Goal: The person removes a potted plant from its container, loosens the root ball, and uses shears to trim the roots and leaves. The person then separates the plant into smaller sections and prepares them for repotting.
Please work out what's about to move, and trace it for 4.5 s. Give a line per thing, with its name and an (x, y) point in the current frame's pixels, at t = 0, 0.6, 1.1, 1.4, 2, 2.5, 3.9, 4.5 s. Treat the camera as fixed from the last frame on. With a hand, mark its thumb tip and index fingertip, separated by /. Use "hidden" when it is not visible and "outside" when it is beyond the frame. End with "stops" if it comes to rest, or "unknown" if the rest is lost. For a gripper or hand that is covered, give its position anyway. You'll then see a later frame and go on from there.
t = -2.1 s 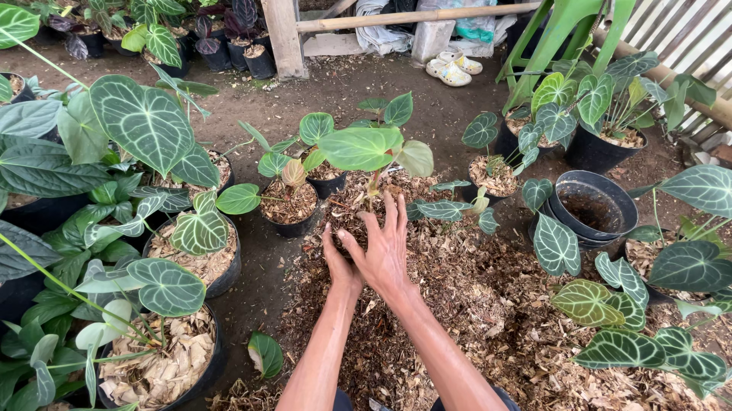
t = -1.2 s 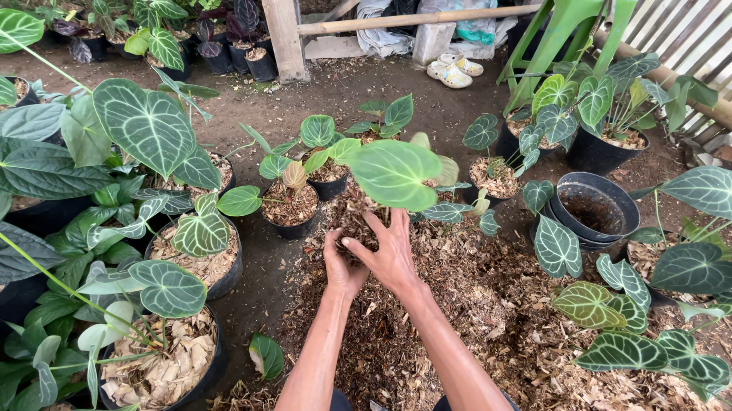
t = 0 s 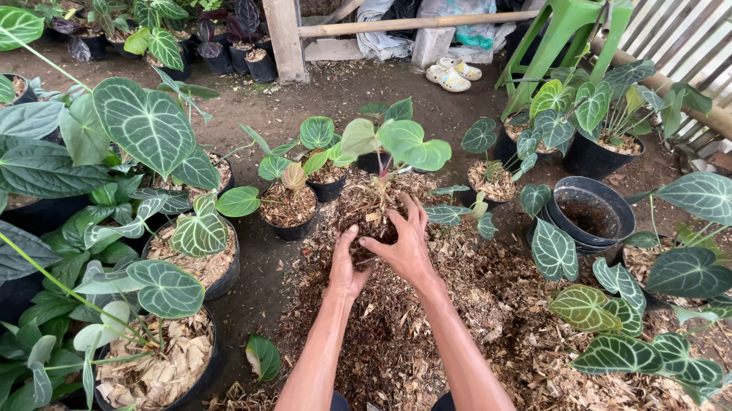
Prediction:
anthurium plant with heart-shaped leaves and root ball: (381, 199) (392, 203) (395, 204) (372, 202) (375, 198) (368, 197) (382, 209) (384, 208)
left hand: (354, 231)/(354, 229) (359, 238)/(335, 226) (350, 233)/(343, 239) (352, 234)/(356, 232) (351, 226)/(362, 236) (339, 227)/(356, 223) (354, 230)/(341, 236) (354, 231)/(346, 233)
right hand: (364, 246)/(384, 214) (378, 220)/(385, 214) (386, 220)/(390, 221) (387, 219)/(398, 208) (355, 237)/(372, 212) (352, 238)/(364, 218) (393, 222)/(393, 212) (393, 220)/(397, 213)

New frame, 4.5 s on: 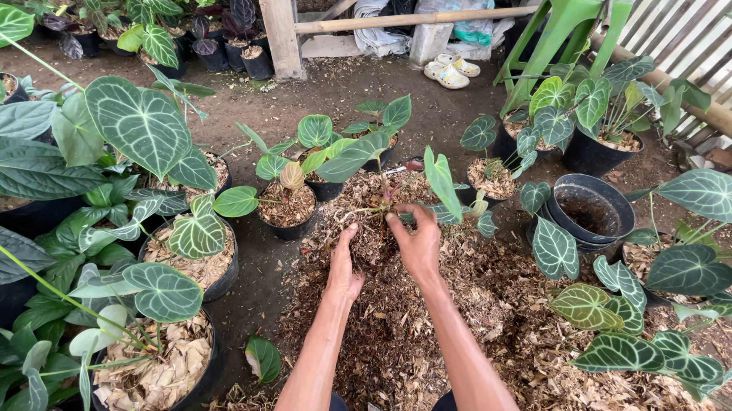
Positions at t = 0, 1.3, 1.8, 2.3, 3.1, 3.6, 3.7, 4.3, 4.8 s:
anthurium plant with heart-shaped leaves and root ball: (384, 208) (383, 207) (387, 230) (396, 261) (406, 274) (405, 273) (402, 266) (393, 255) (385, 242)
left hand: (354, 231)/(345, 232) (342, 233)/(346, 229) (345, 269)/(364, 268) (351, 357)/(359, 343) (362, 371)/(352, 356) (364, 365)/(347, 350) (358, 367)/(339, 350) (357, 355)/(334, 339) (333, 301)/(344, 316)
right hand: (393, 220)/(397, 213) (410, 212)/(411, 211) (414, 256)/(408, 235) (420, 282)/(415, 258) (436, 308)/(439, 298) (437, 305)/(444, 277) (443, 299)/(441, 273) (422, 280)/(413, 273) (413, 281)/(395, 257)

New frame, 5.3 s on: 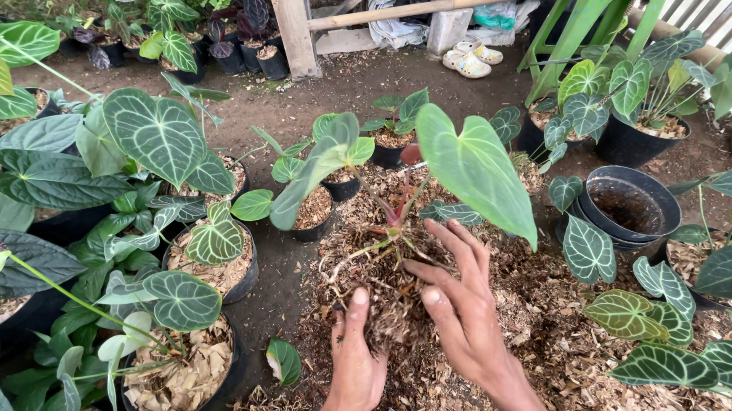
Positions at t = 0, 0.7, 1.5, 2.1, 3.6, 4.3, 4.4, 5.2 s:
anthurium plant with heart-shaped leaves and root ball: (393, 235) (416, 247) (415, 224) (412, 215) (404, 204) (423, 216) (420, 219) (415, 220)
left hand: (356, 294)/(369, 289) (386, 298)/(348, 302) (373, 251)/(367, 249) (345, 250)/(345, 250) (331, 242)/(341, 246) (343, 240)/(346, 238) (360, 239)/(352, 236) (345, 241)/(348, 238)
right hand: (425, 287)/(407, 262) (418, 263)/(423, 253) (410, 235)/(413, 220) (409, 226)/(413, 222) (400, 216)/(400, 205) (418, 223)/(418, 215) stops

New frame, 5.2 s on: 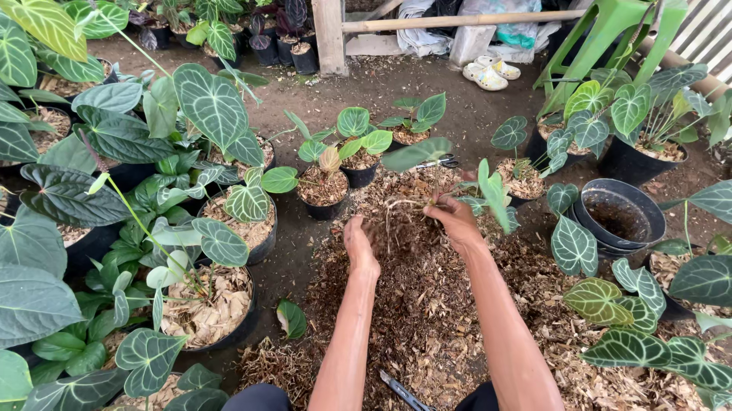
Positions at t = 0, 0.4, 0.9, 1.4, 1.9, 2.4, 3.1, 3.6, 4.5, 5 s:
anthurium plant with heart-shaped leaves and root ball: (423, 204) (423, 204) (419, 204) (420, 203) (416, 203) (416, 204) (408, 214) stops
left hand: (360, 217)/(362, 216) (361, 219)/(375, 219) (365, 222)/(366, 227) (372, 224)/(364, 224) (373, 225)/(372, 230) (365, 222)/(379, 236) (355, 223)/(376, 227) (353, 233)/(358, 244) (355, 231)/(373, 235) (370, 231)/(394, 223)
right hand: (424, 211)/(429, 204) (424, 210)/(428, 203) (418, 212)/(422, 206) (419, 208)/(425, 202) (420, 209)/(433, 188) (414, 210)/(421, 203) (407, 223)/(412, 211) (409, 225)/(415, 213) (408, 226)/(415, 212) (412, 224)/(410, 208)

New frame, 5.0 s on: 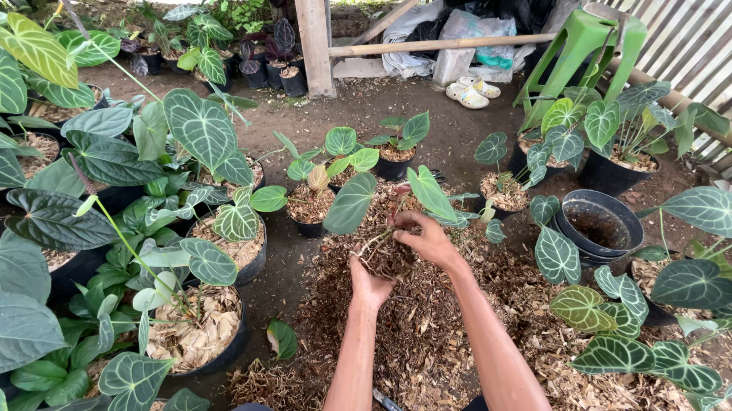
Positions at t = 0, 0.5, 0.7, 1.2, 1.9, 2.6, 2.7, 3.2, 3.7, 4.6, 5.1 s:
anthurium plant with heart-shaped leaves and root ball: (391, 228) (404, 223) (405, 223) (399, 228) (405, 223) (406, 220) (404, 217) (406, 222) (405, 222) (408, 213) (409, 214)
left hand: (358, 247)/(380, 239) (388, 247)/(363, 260) (381, 247)/(353, 252) (359, 260)/(378, 259) (342, 250)/(371, 246) (344, 248)/(372, 256) (344, 245)/(371, 240) (342, 246)/(364, 246) (389, 243)/(376, 215) (335, 248)/(368, 259) (337, 240)/(367, 240)
right hand: (397, 239)/(395, 223) (405, 216)/(415, 209) (407, 220)/(415, 217) (414, 220)/(415, 219) (402, 219)/(413, 227) (405, 214)/(414, 214) (405, 212)/(413, 211) (428, 214)/(422, 213) (409, 223)/(410, 221) (405, 213)/(412, 215) (406, 211)/(415, 210)

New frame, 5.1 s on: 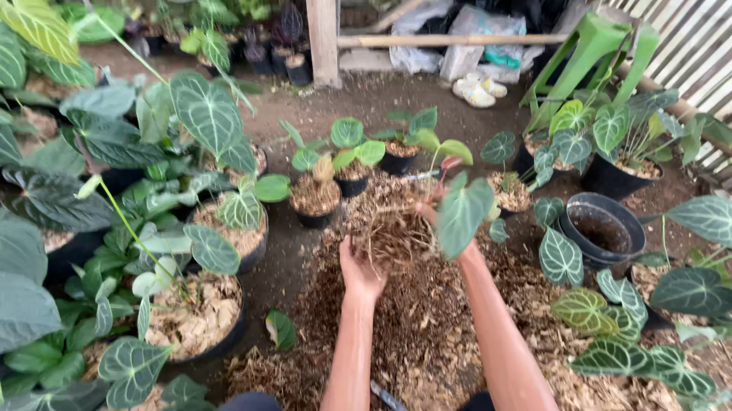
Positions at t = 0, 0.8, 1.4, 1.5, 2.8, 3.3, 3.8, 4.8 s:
anthurium plant with heart-shaped leaves and root ball: (419, 210) (410, 215) (414, 219) (414, 215) (401, 202) (398, 201) (399, 204) (402, 206)
left hand: (345, 234)/(374, 235) (387, 223)/(388, 200) (415, 234)/(413, 226) (416, 226)/(414, 218) (404, 209)/(398, 205) (401, 207)/(396, 201) (404, 212)/(397, 204) (408, 215)/(402, 206)
right hand: (417, 207)/(426, 207) (406, 221)/(416, 220) (408, 226)/(418, 207) (421, 221)/(422, 190) (390, 261)/(402, 227) (394, 262)/(403, 234) (405, 251)/(416, 230) (399, 265)/(408, 232)

